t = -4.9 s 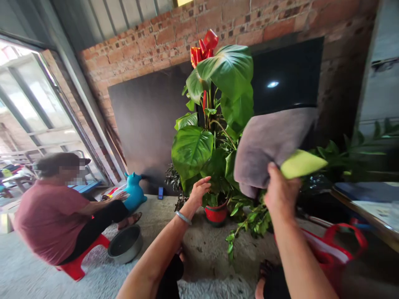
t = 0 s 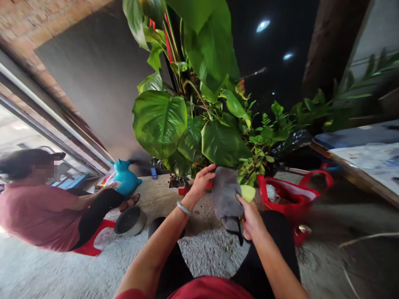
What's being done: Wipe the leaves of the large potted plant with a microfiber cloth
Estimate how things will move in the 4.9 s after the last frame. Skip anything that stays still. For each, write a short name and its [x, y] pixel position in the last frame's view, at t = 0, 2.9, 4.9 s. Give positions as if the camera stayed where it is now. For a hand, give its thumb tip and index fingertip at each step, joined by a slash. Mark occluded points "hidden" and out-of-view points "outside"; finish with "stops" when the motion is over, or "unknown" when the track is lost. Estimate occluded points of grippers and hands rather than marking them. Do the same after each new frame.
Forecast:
gray and yellow-green microfiber cloth: [229, 199] hidden [226, 235]

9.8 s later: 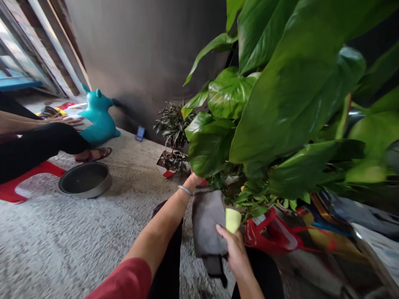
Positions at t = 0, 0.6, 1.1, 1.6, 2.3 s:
gray and yellow-green microfiber cloth: [212, 228] [228, 238] [241, 246] [227, 229] [260, 217]

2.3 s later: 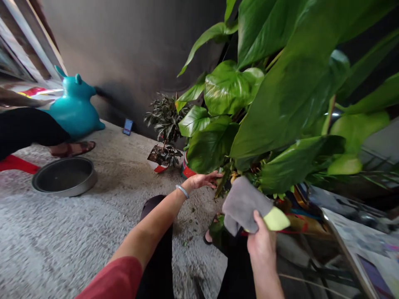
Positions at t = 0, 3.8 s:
gray and yellow-green microfiber cloth: [249, 208] [203, 193]
right hand: [254, 210]/[258, 207] [209, 190]/[213, 181]

